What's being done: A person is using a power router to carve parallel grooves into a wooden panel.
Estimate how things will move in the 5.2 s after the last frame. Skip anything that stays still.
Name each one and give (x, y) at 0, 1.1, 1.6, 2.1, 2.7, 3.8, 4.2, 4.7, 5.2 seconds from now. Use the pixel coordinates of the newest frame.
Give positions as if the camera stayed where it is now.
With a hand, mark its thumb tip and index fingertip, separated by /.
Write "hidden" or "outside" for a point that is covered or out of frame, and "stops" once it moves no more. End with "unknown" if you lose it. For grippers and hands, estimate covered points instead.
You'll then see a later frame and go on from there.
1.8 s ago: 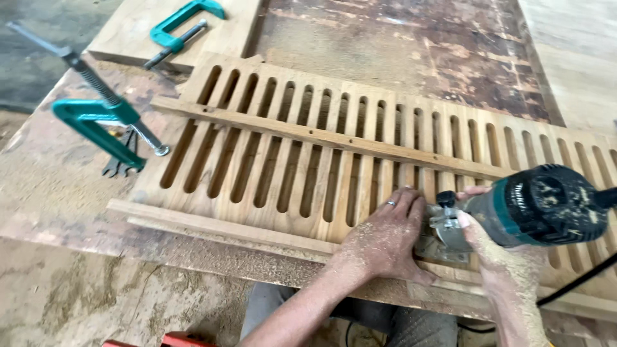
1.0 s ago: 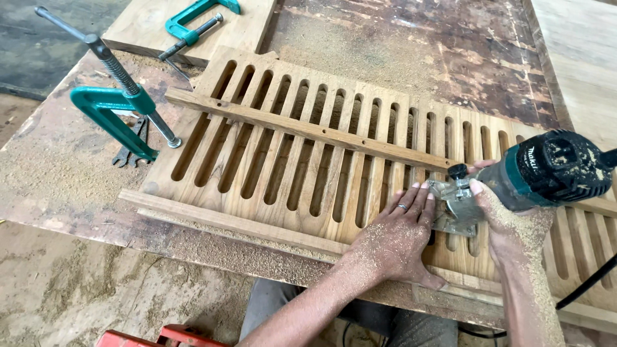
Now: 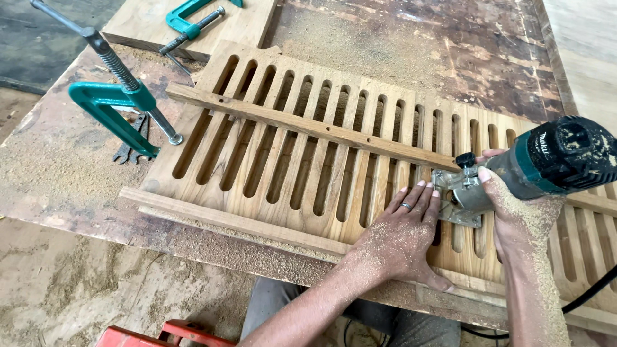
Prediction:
teal and black Makita trim router: (526, 168) (527, 166) (536, 182) (543, 227) (544, 199) (545, 236) (539, 235) (537, 195) (532, 168)
left hand: (451, 295)/(437, 193) (436, 235)/(439, 186) (468, 275)/(447, 198) (444, 306)/(449, 236) (451, 314)/(492, 282) (408, 278)/(432, 249) (410, 281)/(432, 248) (431, 289)/(432, 235) (435, 223)/(431, 191)
right hand: (477, 167)/(495, 158) (481, 163)/(501, 151) (484, 185)/(503, 169) (486, 228)/(508, 208) (491, 201)/(509, 186) (487, 237)/(507, 221) (469, 247)/(491, 221) (469, 212)/(492, 185) (465, 187)/(483, 162)

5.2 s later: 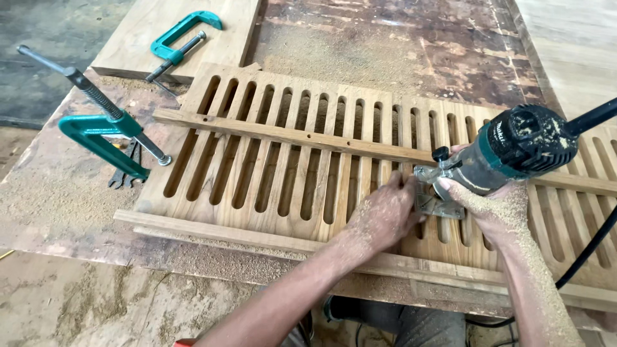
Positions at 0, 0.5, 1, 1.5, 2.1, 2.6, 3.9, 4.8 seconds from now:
teal and black Makita trim router: (497, 156) (497, 155) (503, 161) (508, 217) (500, 176) (491, 148) (539, 193) (536, 190)
left hand: (419, 218)/(412, 187) (423, 213)/(424, 189) (434, 214)/(423, 203) (430, 256)/(428, 239) (450, 248)/(436, 213) (459, 231)/(431, 225) (458, 254)/(455, 210) (451, 243)/(442, 200)
right hand: (439, 180)/(453, 155) (440, 179)/(454, 154) (462, 169)/(483, 146) (465, 221)/(478, 201) (451, 169)/(478, 149) (463, 145)/(457, 148) (494, 193)/(513, 181) (490, 189)/(508, 175)

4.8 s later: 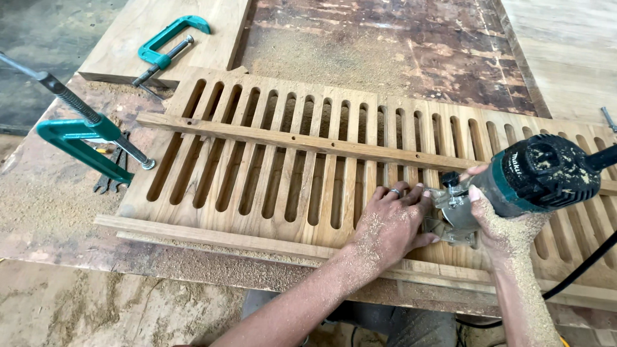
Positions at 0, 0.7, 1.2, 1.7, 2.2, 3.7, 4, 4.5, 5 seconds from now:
teal and black Makita trim router: (513, 185) (508, 160) (505, 154) (513, 158) (514, 176) (525, 194) (529, 209) (529, 217) (519, 182)
left hand: (435, 240)/(426, 197) (434, 218)/(423, 184) (433, 211)/(422, 178) (434, 213)/(428, 179) (434, 225)/(435, 191) (432, 265)/(421, 193) (437, 290)/(441, 207) (434, 285)/(436, 210) (446, 304)/(472, 265)
right hand: (469, 185)/(486, 171) (467, 165)/(486, 146) (464, 157)/(480, 142) (471, 166)/(494, 135) (469, 181)/(485, 165) (478, 199)/(507, 172) (476, 212)/(499, 191) (476, 217)/(492, 202) (475, 186)/(498, 167)

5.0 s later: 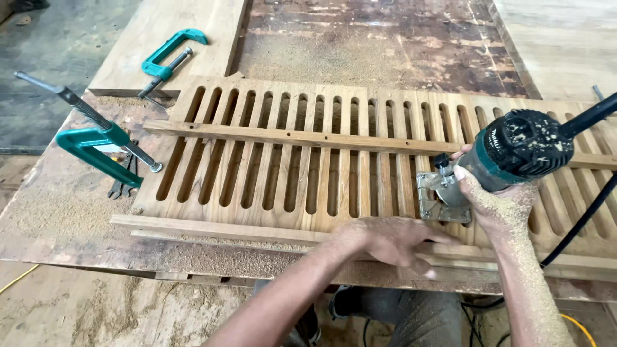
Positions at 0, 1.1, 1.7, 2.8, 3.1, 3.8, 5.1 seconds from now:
teal and black Makita trim router: (496, 159) (506, 193) (503, 191) (490, 145) (489, 140) (483, 135) (501, 177)
left hand: (435, 279)/(460, 242) (432, 267)/(424, 193) (429, 268)/(418, 197) (434, 273)/(417, 182) (435, 272)/(418, 182) (445, 265)/(416, 175) (451, 276)/(427, 207)
right hand: (455, 167)/(475, 147) (458, 198)/(477, 180) (455, 198)/(479, 176) (446, 156)/(470, 134) (446, 151)/(470, 132) (445, 142)/(468, 125) (457, 191)/(466, 169)

